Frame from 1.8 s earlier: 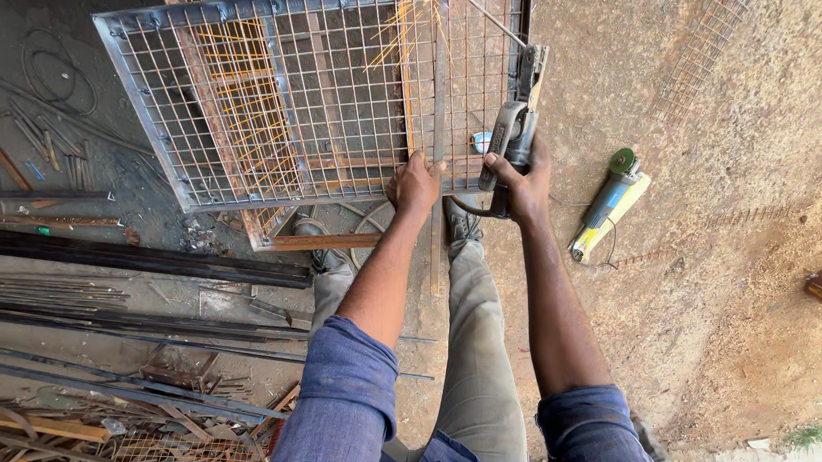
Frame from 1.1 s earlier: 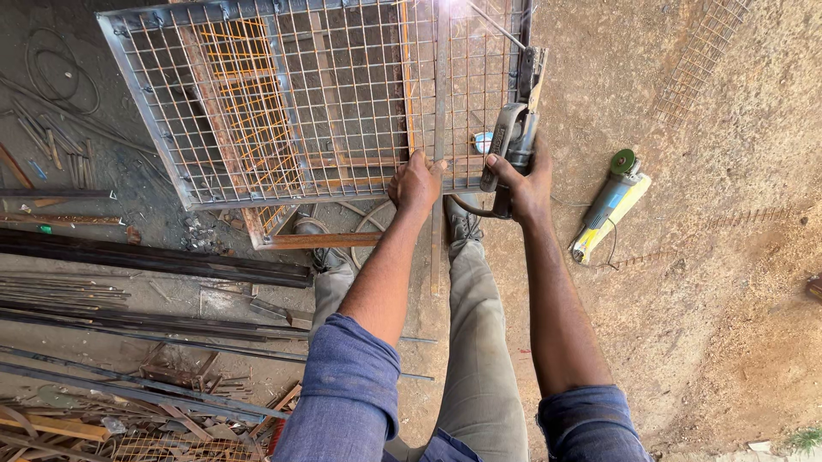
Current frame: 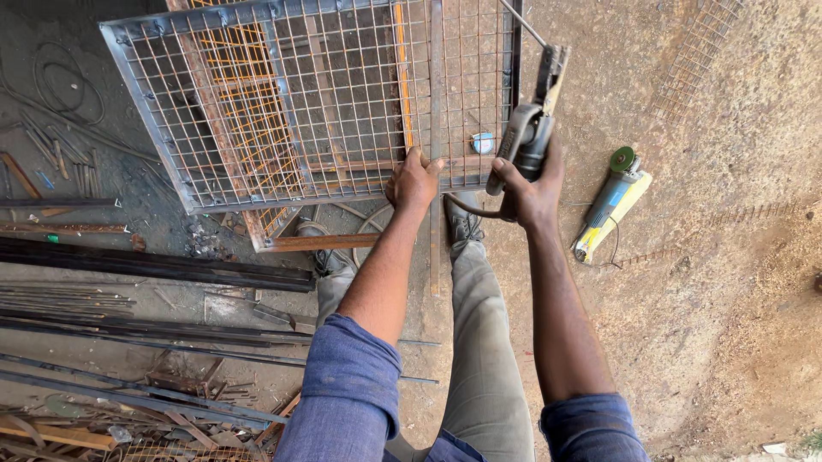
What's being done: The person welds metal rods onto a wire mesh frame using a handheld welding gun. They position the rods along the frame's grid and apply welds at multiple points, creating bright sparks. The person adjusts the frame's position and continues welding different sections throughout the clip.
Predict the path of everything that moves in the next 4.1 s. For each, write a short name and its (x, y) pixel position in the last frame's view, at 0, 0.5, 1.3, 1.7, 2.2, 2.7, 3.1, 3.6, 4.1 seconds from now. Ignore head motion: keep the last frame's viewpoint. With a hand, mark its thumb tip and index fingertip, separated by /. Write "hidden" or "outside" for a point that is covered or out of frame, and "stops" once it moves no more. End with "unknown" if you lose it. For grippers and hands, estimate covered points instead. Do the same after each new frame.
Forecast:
welding electrode holder: (534, 132) (574, 164) (581, 163) (561, 131) (553, 120) (552, 122) (551, 124) (549, 122) (565, 163)
flat metal bar: (437, 141) (439, 157) (465, 153) (458, 141) (458, 140) (458, 142) (458, 141) (458, 143) (452, 151)
left hand: (442, 162)/(424, 166) (444, 168)/(436, 163) (470, 155)/(468, 163) (462, 160)/(451, 158) (463, 160)/(451, 162) (463, 161)/(450, 158) (463, 161)/(451, 161) (462, 161)/(451, 161) (455, 166)/(449, 153)
right hand: (499, 165)/(534, 131) (537, 196)/(572, 162) (543, 195)/(578, 161) (529, 160)/(563, 132) (526, 147)/(550, 122) (527, 148)/(555, 124) (523, 151)/(551, 124) (518, 149)/(549, 123) (534, 187)/(561, 160)

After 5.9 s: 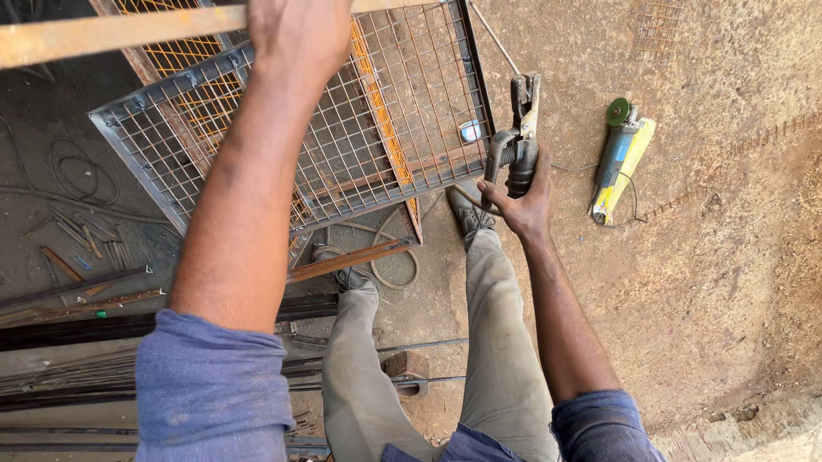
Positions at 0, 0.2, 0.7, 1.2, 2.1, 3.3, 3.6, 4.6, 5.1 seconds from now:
welding electrode holder: (520, 139) (514, 138) (505, 126) (506, 124) (508, 122) (567, 217) (566, 224) (520, 252) (496, 231)
flat metal bar: (231, 18) (232, 30) (228, 42) (231, 40) (232, 40) (260, 94) (266, 106) (356, 177) (358, 177)
left hand: (334, 3)/(332, 2) (325, 7)/(329, 5) (327, 18)/(323, 9) (317, 26)/(318, 16) (320, 20)/(316, 15) unknown
right hand: (481, 184)/(530, 142) (479, 182)/(526, 136) (472, 172)/(517, 127) (473, 171)/(518, 127) (475, 166)/(522, 123) (539, 240)/(562, 209) (538, 252)/(565, 218) (474, 279)/(523, 255) (459, 255)/(511, 229)

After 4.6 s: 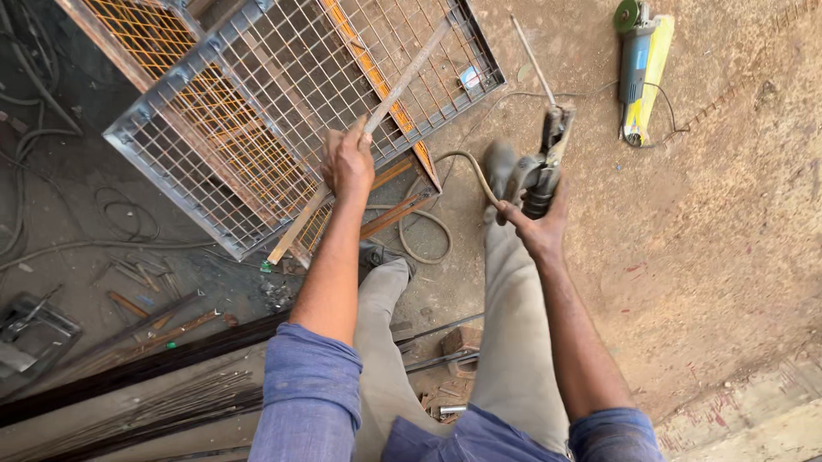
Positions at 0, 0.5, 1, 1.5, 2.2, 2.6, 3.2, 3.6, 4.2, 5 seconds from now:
welding electrode holder: (545, 167) (515, 155) (508, 153) (505, 145) (500, 144) (500, 141) (519, 154) (532, 171) (537, 180) (517, 189)
flat metal bar: (360, 139) (362, 140) (363, 139) (362, 137) (362, 138) (362, 137) (365, 138) (364, 140) (369, 188) (385, 169)
left hand: (366, 147)/(358, 126) (364, 144)/(324, 112) (364, 145)/(317, 111) (364, 143)/(317, 109) (366, 143)/(319, 111) (366, 144)/(318, 110) (366, 145)/(330, 119) (368, 142)/(360, 133) (373, 188)/(366, 178) (385, 175)/(365, 166)
right hand: (501, 207)/(549, 171) (482, 191)/(530, 149) (477, 191)/(522, 146) (474, 184)/(521, 140) (472, 184)/(517, 139) (471, 182)/(517, 138) (482, 190)/(533, 150) (492, 203)/(540, 169) (497, 212)/(543, 176) (484, 220)/(531, 184)

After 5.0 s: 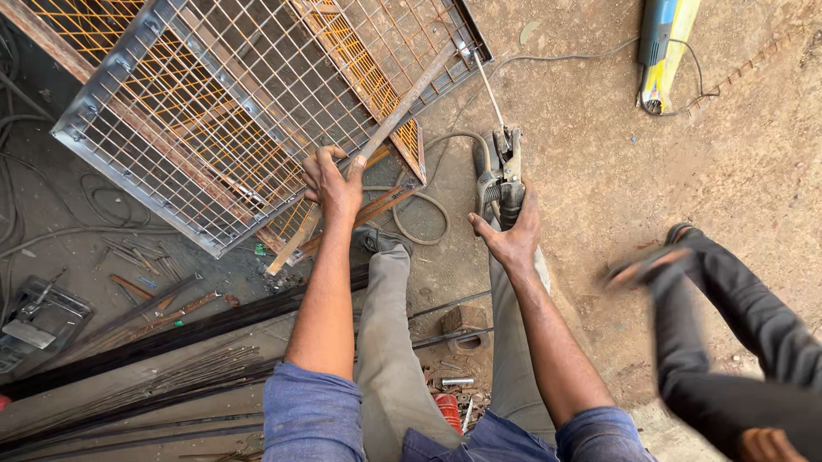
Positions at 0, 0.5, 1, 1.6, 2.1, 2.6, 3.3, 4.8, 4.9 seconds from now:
welding electrode holder: (507, 181) (503, 176) (501, 175) (503, 173) (546, 183) (571, 230) (641, 266) outside outside
flat metal bar: (361, 158) (362, 156) (361, 157) (361, 158) (360, 159) (368, 202) (319, 433) (446, 430) (443, 413)
left hand: (362, 164)/(339, 155) (362, 163)/(338, 155) (362, 163)/(338, 154) (363, 162)/(337, 155) (363, 164)/(339, 152) (374, 196)/(373, 199) (332, 445)/(332, 440) (451, 430)/(461, 426) (445, 411)/(454, 405)
right hand: (470, 216)/(523, 175) (467, 212)/(518, 171) (465, 213)/(514, 172) (467, 212)/(519, 171) (503, 220)/(556, 182) (542, 269)/(573, 227) (622, 314)/(620, 255) outside outside

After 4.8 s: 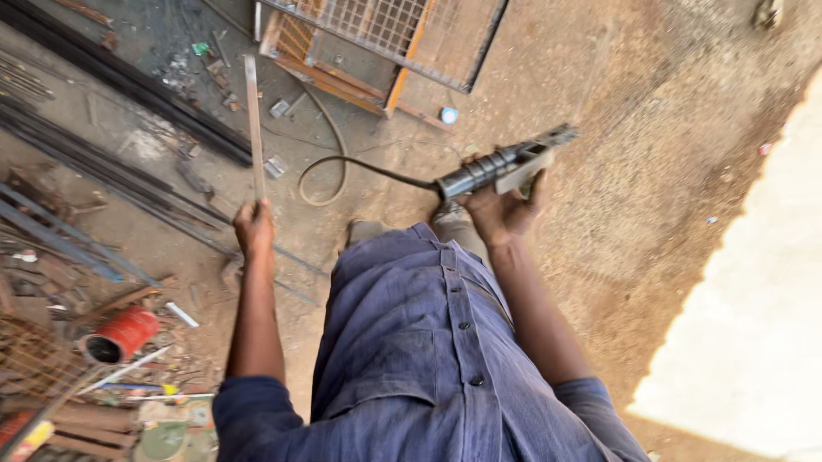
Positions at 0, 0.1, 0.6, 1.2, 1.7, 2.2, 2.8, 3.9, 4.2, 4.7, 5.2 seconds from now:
welding electrode holder: (503, 164) (517, 154) (614, 59) outside outside outside outside outside outside outside outside
flat metal bar: (261, 199) (282, 180) (365, 127) (432, 59) (469, 76) outside outside outside outside outside outside
left hand: (265, 201)/(270, 209) (286, 178)/(291, 185) (369, 123)/(374, 131) (429, 52)/(434, 59) (470, 69)/(474, 72) outside outside outside outside outside outside/(493, 27)
right hand: (547, 177)/(499, 149) (561, 156)/(507, 134) (667, 64)/(593, 48) outside outside outside outside outside outside outside outside

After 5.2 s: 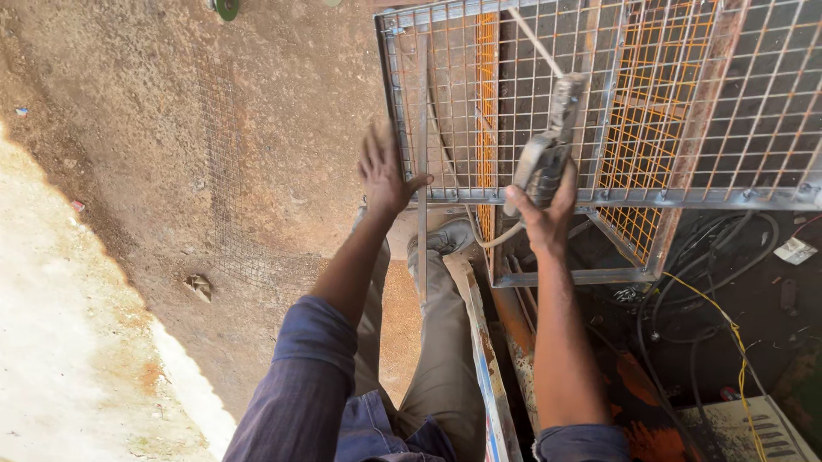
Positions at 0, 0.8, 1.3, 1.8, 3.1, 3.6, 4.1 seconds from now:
welding electrode holder: (548, 148) (589, 190) (560, 181) (535, 167) (483, 119) stops
flat metal bar: (423, 167) (435, 198) (417, 210) (426, 192) (429, 181) stops
left hand: (431, 184)/(389, 124) (442, 199)/(435, 185) (424, 173)/(405, 145) (441, 175)/(412, 148) (438, 185)/(413, 152) stops
right hand: (510, 189)/(547, 149) (549, 222)/(583, 186) (526, 218)/(556, 181) (502, 206)/(530, 169) (460, 157)/(478, 131) (457, 159)/(484, 126) (455, 160)/(488, 121)

